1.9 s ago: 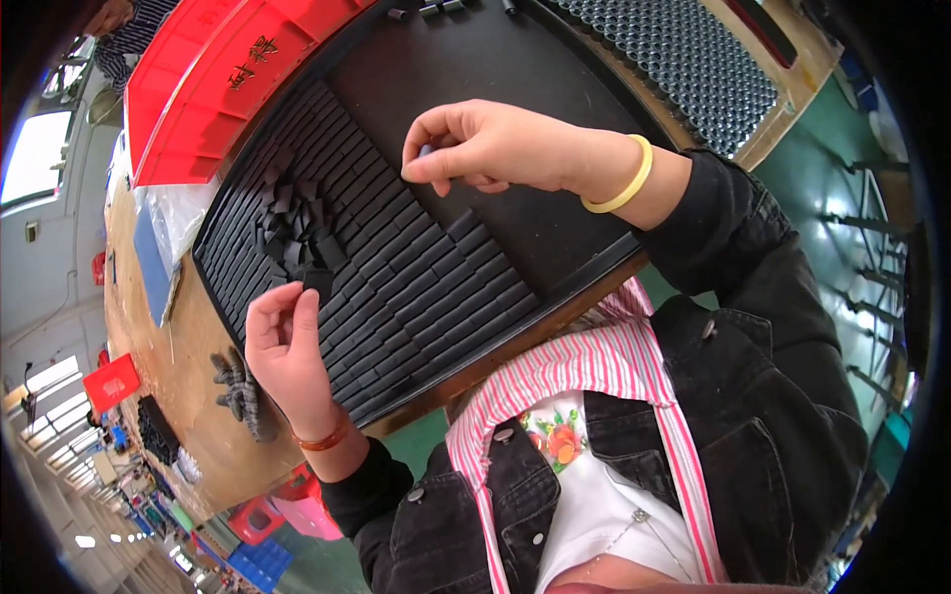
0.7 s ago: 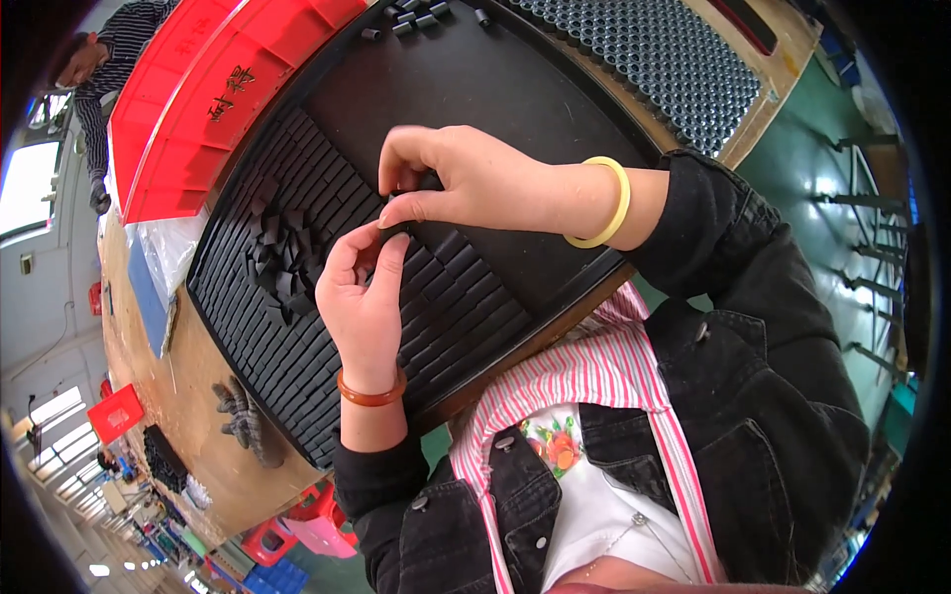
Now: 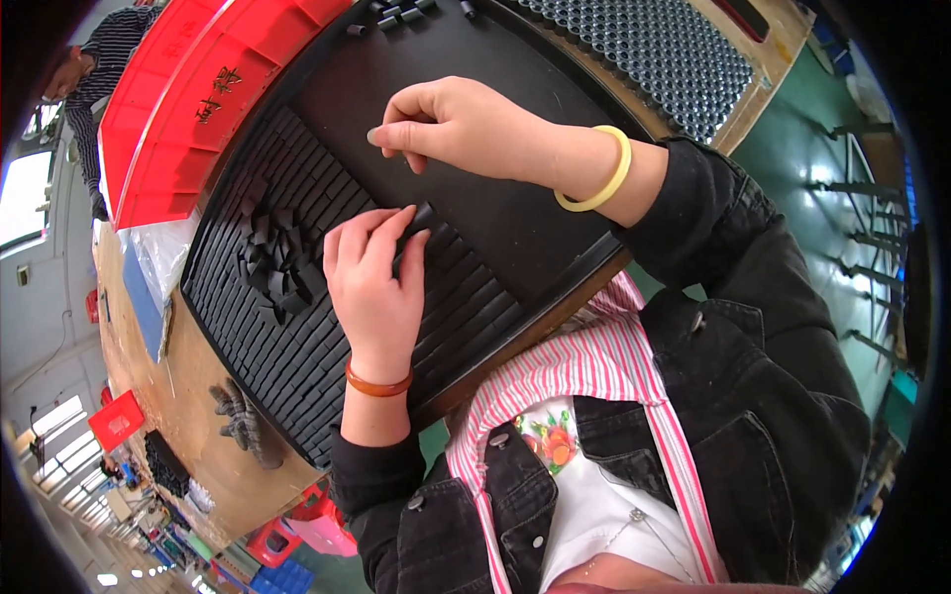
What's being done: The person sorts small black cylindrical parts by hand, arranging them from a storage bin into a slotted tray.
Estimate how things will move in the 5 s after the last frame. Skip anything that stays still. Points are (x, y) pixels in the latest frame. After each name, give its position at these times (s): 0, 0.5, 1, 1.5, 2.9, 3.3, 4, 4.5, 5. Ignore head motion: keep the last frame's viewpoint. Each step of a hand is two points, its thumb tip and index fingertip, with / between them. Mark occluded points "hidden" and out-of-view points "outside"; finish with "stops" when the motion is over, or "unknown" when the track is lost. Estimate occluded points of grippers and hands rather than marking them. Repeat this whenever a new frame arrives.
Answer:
handful of small black cylinders: hidden hidden (421, 140) (433, 151) hidden (396, 164) (412, 160) (418, 166) hidden
black tube sleeve: hidden hidden hidden (303, 275) (372, 203) (366, 212) (380, 209) (378, 215) (417, 219)
left hand: (412, 235)/(404, 209) (429, 251)/(426, 229) (326, 257)/(319, 257) (318, 280)/(293, 273) (384, 227)/(356, 195) (369, 222)/(349, 201) (382, 219)/(375, 205) (383, 221)/(364, 196) (356, 218)/(340, 192)
right hand: (375, 144)/(398, 154) (449, 219)/(458, 214) (430, 165)/(401, 163) (381, 139)/(378, 157) (377, 213)/(392, 207) (377, 174)/(377, 189) (377, 204)/(389, 184) (389, 206)/(398, 197) (430, 206)/(441, 194)

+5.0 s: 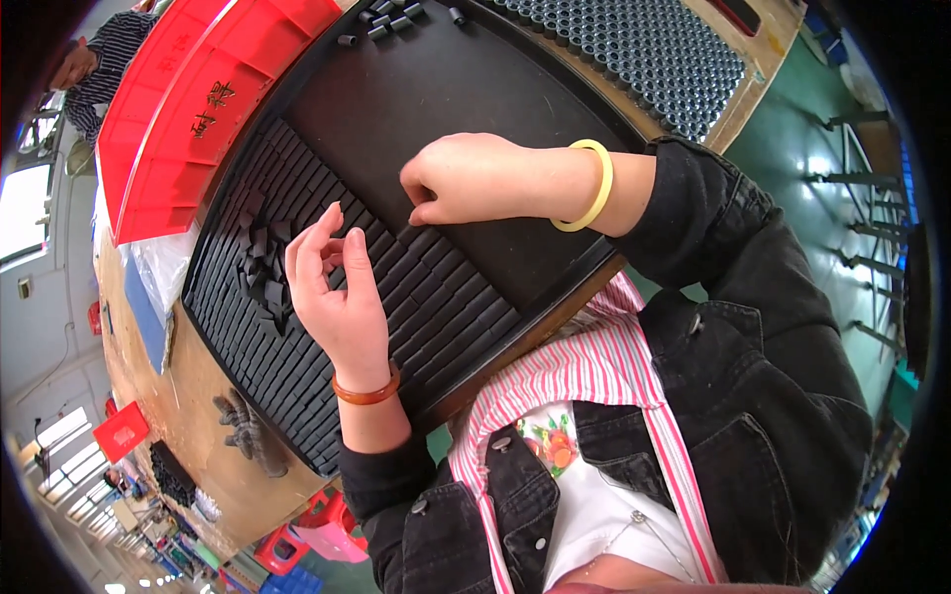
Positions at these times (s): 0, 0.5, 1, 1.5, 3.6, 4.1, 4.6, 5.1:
handful of small black cylinders: hidden hidden hidden (404, 199) hidden (438, 163) (424, 168) hidden
black tube sleeve: hidden hidden (289, 322) (368, 245) (388, 215) (395, 221) stops
black tube sleeve: hidden hidden hidden hidden hidden hidden (257, 308) (360, 237)
left hand: (350, 233)/(333, 208) (285, 290)/(274, 281) (308, 316)/(295, 315) (382, 249)/(349, 219) (341, 241)/(340, 222) (256, 312)/(235, 308) (266, 317)/(247, 306) (368, 252)/(316, 212)
right hand: (424, 218)/(435, 205) (405, 185)/(391, 185) (372, 189)/(375, 207) (377, 237)/(384, 225) (387, 195)/(394, 193) (396, 159)/(372, 159) (373, 148)/(371, 179) (369, 244)/(388, 240)

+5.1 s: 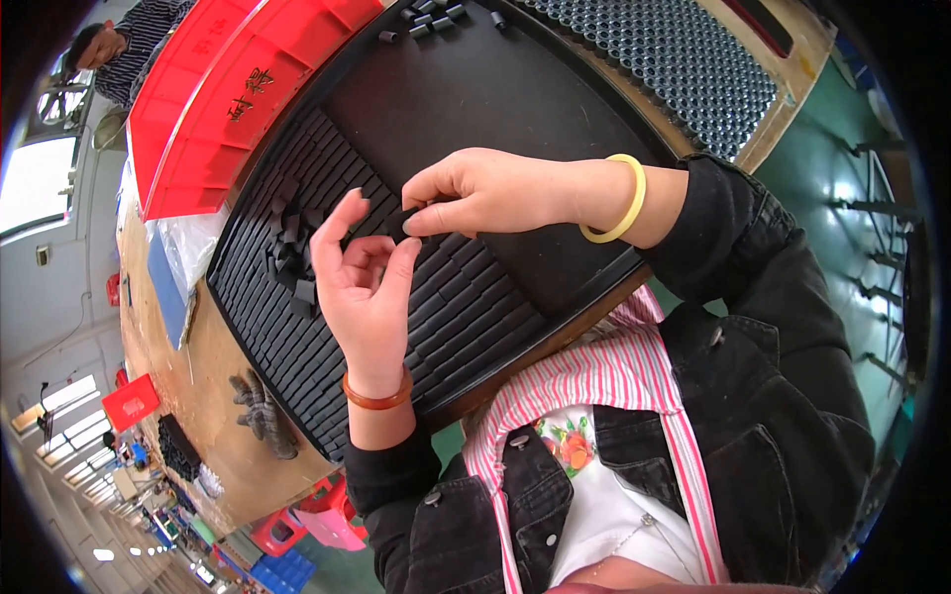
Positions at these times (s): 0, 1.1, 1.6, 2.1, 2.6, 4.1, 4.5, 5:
handful of small black cylinders: hidden (444, 181) (458, 168) (471, 157) (484, 146) (440, 186) (443, 192) hidden
black tube sleeve: (401, 226) (407, 218) (411, 204) (423, 205) stops
black tube sleeve: hidden hidden hidden hidden (293, 279) (394, 224) (406, 225) (397, 217)
left hand: (408, 242)/(359, 198) (415, 231)/(400, 208) (385, 231)/(369, 209) (374, 229)/(369, 212) (299, 287)/(286, 276) (407, 235)/(381, 201) (412, 238)/(389, 203) (402, 232)/(386, 210)
right hand: (410, 233)/(427, 231) (414, 218)/(419, 196) (421, 199)/(430, 189) (436, 193)/(430, 190) (459, 126)/(427, 124) (413, 216)/(423, 210) (420, 220)/(428, 208) (416, 187)/(412, 182)

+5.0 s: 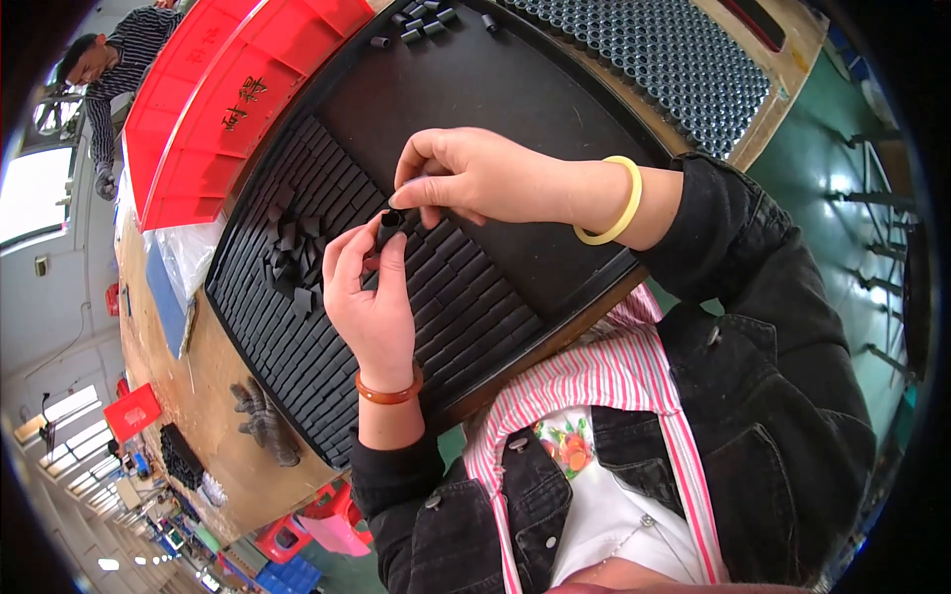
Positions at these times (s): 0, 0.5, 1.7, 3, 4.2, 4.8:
black tube sleeve: (392, 224) (398, 223) (396, 225) (407, 201) stops
black tube sleeve: hidden hidden hidden (294, 288) (370, 226) (386, 224)
left hand: (398, 239)/(381, 218) (407, 238)/(390, 217) (407, 239)/(380, 205) (303, 294)/(289, 279) (381, 243)/(353, 216) (382, 245)/(370, 226)
right hand: (410, 194)/(407, 189) (407, 217)/(401, 197) (414, 224)/(421, 208) (429, 144)/(409, 132) (394, 230)/(409, 226) (388, 197)/(385, 199)

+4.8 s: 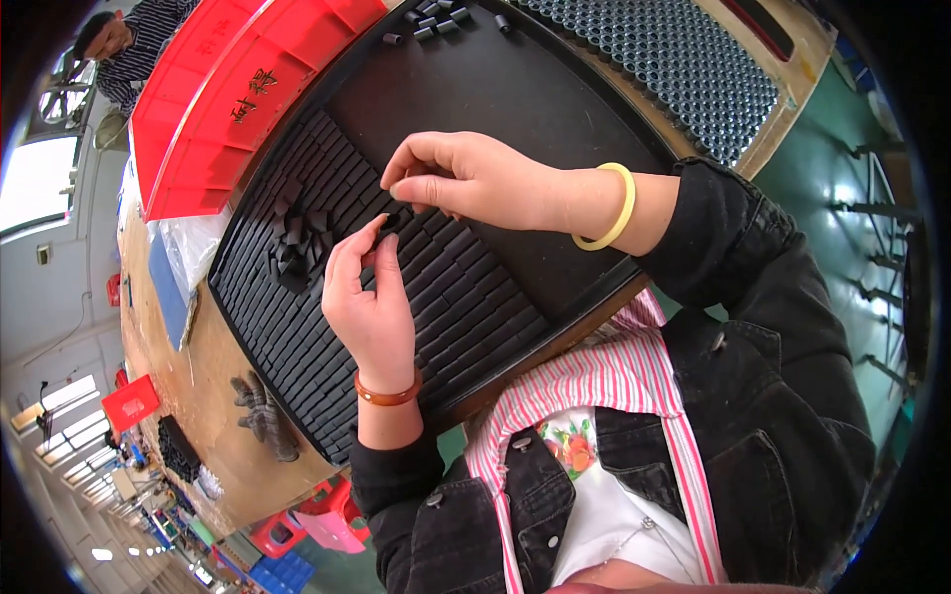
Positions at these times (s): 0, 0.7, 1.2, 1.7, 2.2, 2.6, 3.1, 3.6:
pile of flat black sleeves: (299, 242) (299, 242) (299, 242) (299, 242) (299, 242) (312, 251) (374, 256) (375, 257)
black tube sleeve: (395, 220) (393, 223) (403, 193) stops
left hand: (390, 241)/(378, 222) (394, 236)/(382, 212) (379, 234)/(365, 213) (376, 233)/(366, 214) (346, 242)/(338, 222) (283, 242)/(246, 230) (388, 256)/(357, 219) (345, 210)/(333, 174)
right hand: (398, 193)/(395, 195) (411, 227)/(416, 206) (416, 179)/(427, 169) (424, 176)/(434, 170) (425, 160)/(406, 159) (419, 145)/(410, 130) (416, 155)/(414, 148) (411, 153)/(415, 148)

